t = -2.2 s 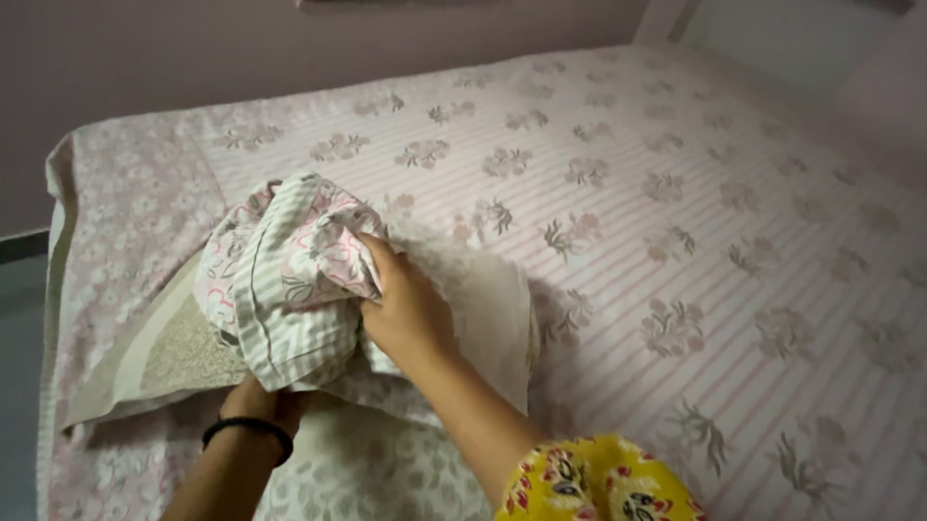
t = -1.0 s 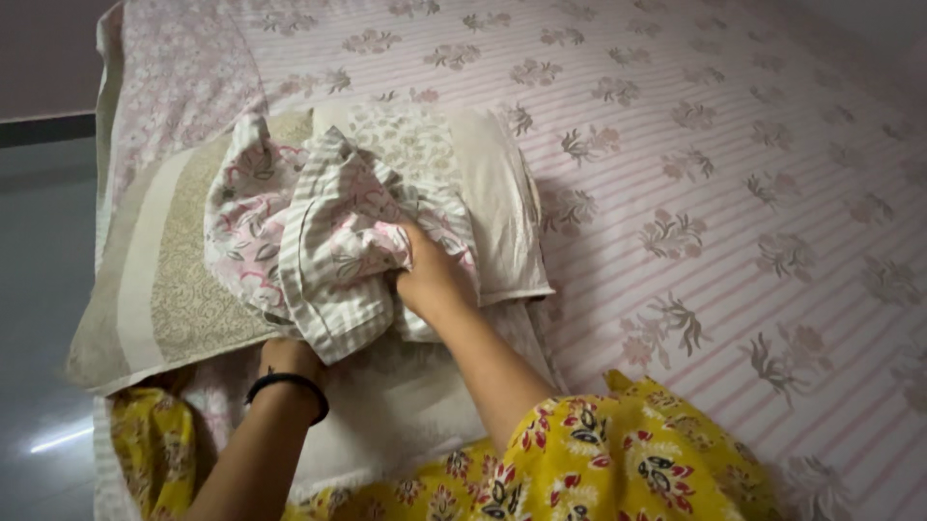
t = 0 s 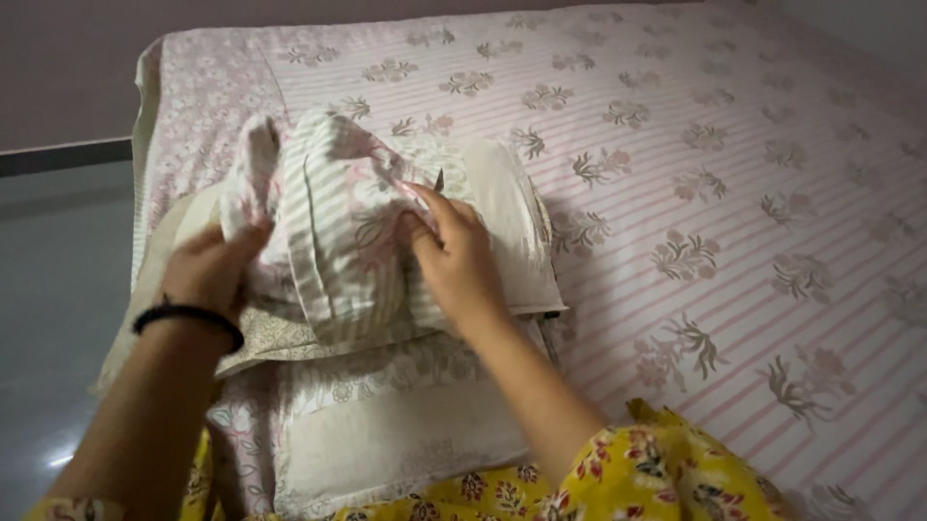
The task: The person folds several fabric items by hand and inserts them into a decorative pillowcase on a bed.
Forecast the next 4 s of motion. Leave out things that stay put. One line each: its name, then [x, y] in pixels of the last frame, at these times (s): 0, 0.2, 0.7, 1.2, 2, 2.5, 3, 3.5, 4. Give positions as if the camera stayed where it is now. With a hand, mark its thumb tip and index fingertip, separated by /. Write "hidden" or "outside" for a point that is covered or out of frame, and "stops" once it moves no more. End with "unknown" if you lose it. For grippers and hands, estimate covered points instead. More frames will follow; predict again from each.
pink floral pillowcase with striped border: [333, 224] [326, 199] [379, 215] [402, 223] [414, 218] [418, 205] [480, 194] [539, 131] [550, 223]
left hand: [257, 224]/[256, 235] [239, 169]/[245, 173] [361, 160]/[344, 140] [351, 228]/[332, 148] [285, 123]/[288, 93] [240, 126]/[254, 123] [423, 212]/[381, 137] [364, 127]/[341, 101] [435, 157]/[397, 112]
right hand: [410, 227]/[411, 190] [435, 186]/[433, 177] [405, 202]/[399, 187] [485, 149]/[475, 133] [519, 221]/[513, 183] [580, 178]/[578, 167] [564, 128]/[552, 119] [733, 96]/[742, 87] [644, 180]/[674, 138]

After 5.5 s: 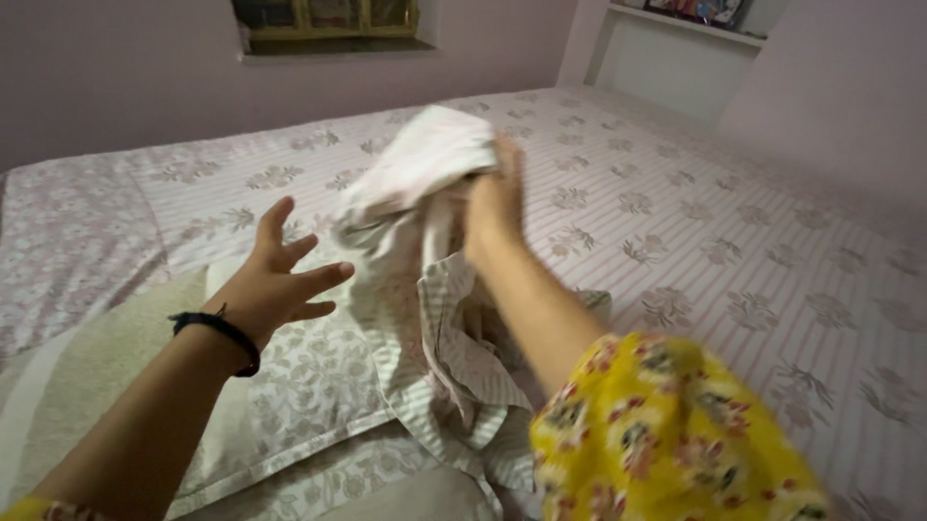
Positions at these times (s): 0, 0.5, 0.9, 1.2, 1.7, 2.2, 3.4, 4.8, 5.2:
pink floral pillowcase with striped border: [432, 282] [508, 329] [521, 348] [581, 327] stops
beige patterned pillowcase: [217, 398] [217, 398] [217, 398] [217, 398] [217, 398] [217, 398] [217, 398] [413, 311] [432, 312]
left hand: [352, 267]/[285, 203] [476, 265]/[444, 203] [530, 291]/[519, 241] [493, 285]/[479, 249] [289, 360]/[278, 321] [265, 395]/[259, 361] [436, 363]/[438, 325] [472, 366]/[477, 355] [492, 372]/[500, 364]
right hand: [482, 160]/[489, 124] [533, 236]/[536, 181] [547, 263]/[524, 214] [482, 269]/[456, 233] [318, 351]/[296, 329] [316, 390]/[313, 344] [458, 346]/[455, 314] [490, 350]/[511, 332] [486, 351]/[509, 346]

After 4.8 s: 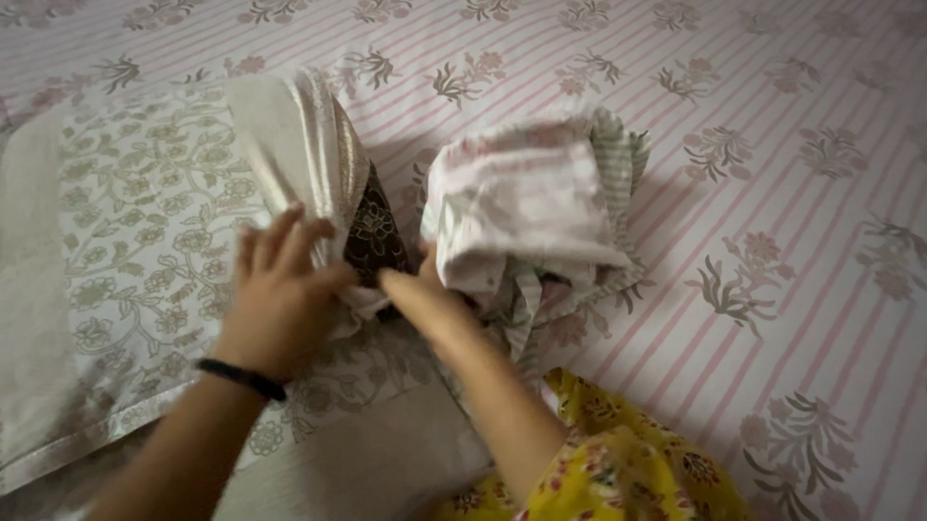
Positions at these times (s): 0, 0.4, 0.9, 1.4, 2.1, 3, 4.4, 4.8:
beige patterned pillowcase: [145, 246] [156, 248] [120, 242] [39, 309] [7, 307] outside [21, 335] [29, 345]
dark brown floral pillow: [374, 232] [386, 233] [332, 260] [286, 297] [204, 322] [222, 389] [60, 365] [81, 377]
left hand: [348, 301]/[354, 284] [367, 311]/[382, 298] [246, 342]/[254, 338] [152, 400]/[166, 395] [176, 160]/[150, 102] outside outside outside
right hand: [378, 274]/[421, 241] [376, 273]/[425, 257] [350, 285]/[380, 279] [307, 272]/[373, 276] [141, 353]/[216, 265] [21, 160]/[112, 103] outside/[28, 174] [90, 263]/[128, 184]

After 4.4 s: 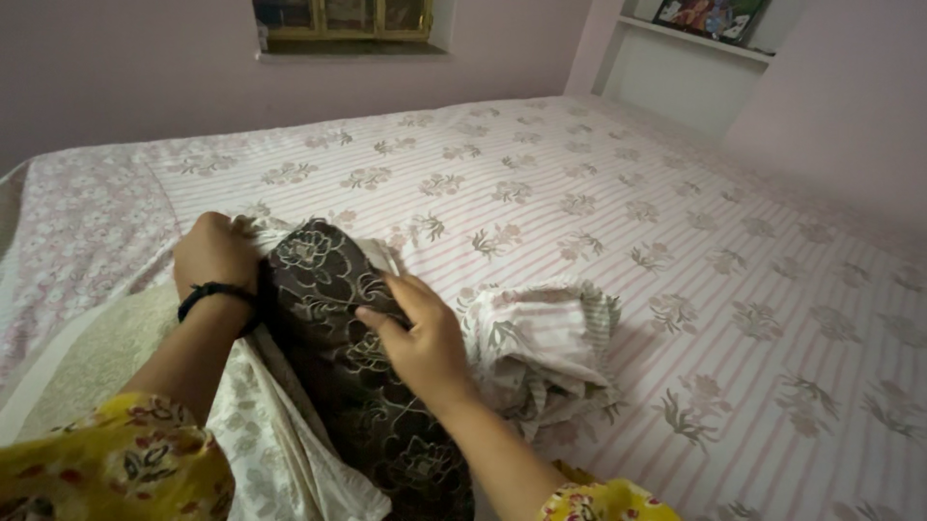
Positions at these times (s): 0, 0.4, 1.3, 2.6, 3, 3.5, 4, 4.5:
beige patterned pillowcase: [174, 376] [168, 387] [132, 429] [83, 447] [114, 468] [117, 462] [131, 430] [144, 391]
dark brown floral pillow: [362, 369] [364, 378] [345, 383] [331, 404] [368, 419] [374, 405] [381, 387] [369, 337]
left hand: [243, 231]/[236, 242] [222, 256]/[215, 275] [251, 263]/[229, 276] [178, 292]/[153, 280] [218, 342]/[201, 332] [285, 376]/[228, 363] [264, 360]/[247, 361] [257, 300]/[233, 301]
right hand: [355, 311]/[369, 278] [389, 321]/[401, 286] [265, 309]/[286, 259] [272, 298]/[312, 267] [324, 334]/[328, 285] [299, 408]/[293, 346] [306, 445]/[297, 398] [323, 412]/[325, 367]

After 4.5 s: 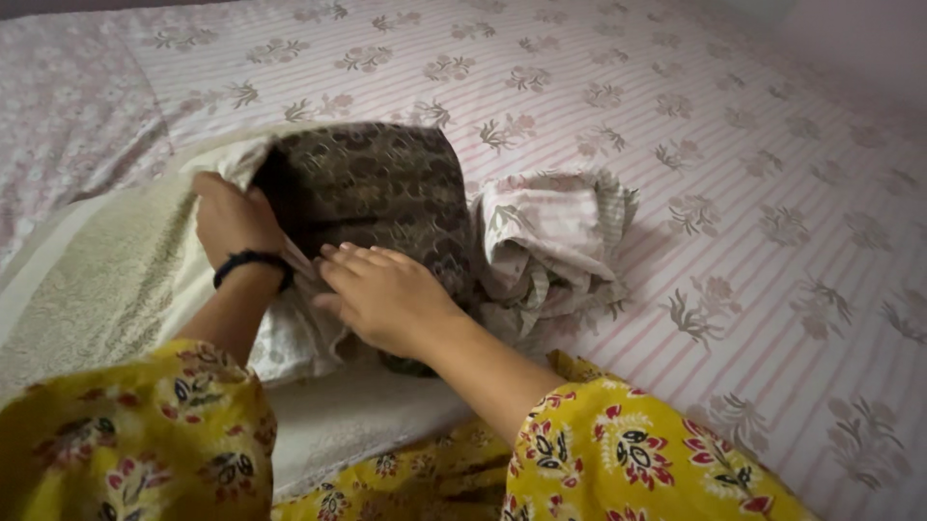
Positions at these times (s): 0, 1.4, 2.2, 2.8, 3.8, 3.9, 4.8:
beige patterned pillowcase: [138, 282] [162, 295] [179, 293] [175, 298] [116, 286] [110, 290] [110, 317]
dark brown floral pillow: [374, 232] [394, 234] [387, 230] [399, 240] [360, 246] [360, 248] [379, 263]
left hand: [248, 192]/[221, 192] [325, 294]/[283, 280] [351, 342]/[358, 297] [330, 366]/[339, 353] [208, 387]/[232, 360] [217, 383]/[233, 353] [236, 312]/[245, 269]
right hand: [329, 306]/[328, 262] [351, 351]/[346, 338] [387, 349]/[359, 290] [394, 323]/[365, 275] [400, 326]/[371, 273] [402, 330]/[368, 274] [329, 354]/[297, 295]

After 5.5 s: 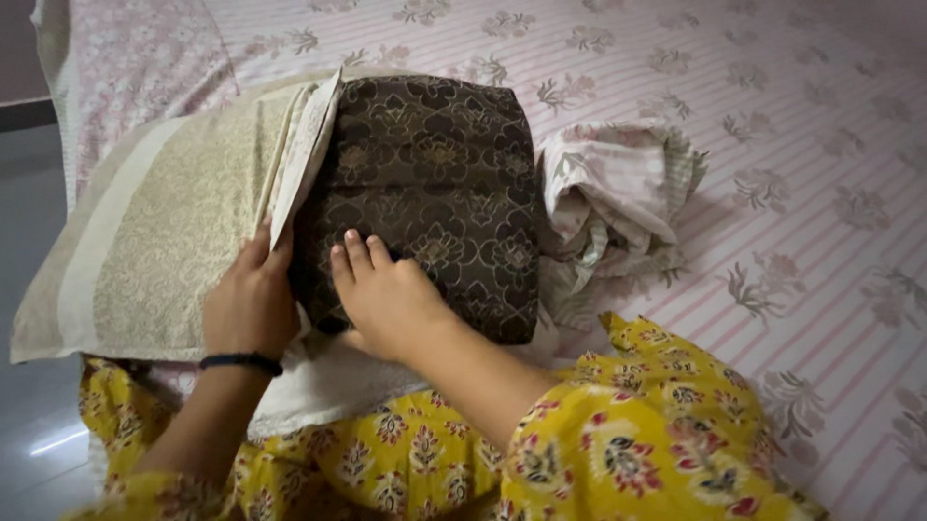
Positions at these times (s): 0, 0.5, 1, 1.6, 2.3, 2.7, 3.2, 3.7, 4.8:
beige patterned pillowcase: [174, 232] [146, 254] [142, 258] [229, 214] [255, 206] [236, 217] [140, 281] [30, 242] [99, 188]
dark brown floral pillow: [420, 205] [414, 243] [411, 269] [435, 253] [443, 235] [450, 232] [429, 285] [386, 199] [397, 192]
left hand: [275, 270]/[287, 237] [289, 268]/[291, 232] [308, 195]/[308, 153] [367, 150]/[363, 117] [368, 148]/[363, 118] [351, 151]/[344, 114] [302, 174]/[288, 130] [133, 97]/[88, 10] [171, 70]/[188, 31]
right hand: [349, 318]/[345, 247] [326, 260]/[323, 214] [336, 234]/[330, 192] [384, 161]/[389, 125] [395, 141]/[415, 120] [378, 146]/[398, 123] [337, 188]/[355, 165] [185, 93]/[195, 85] [229, 134]/[272, 66]

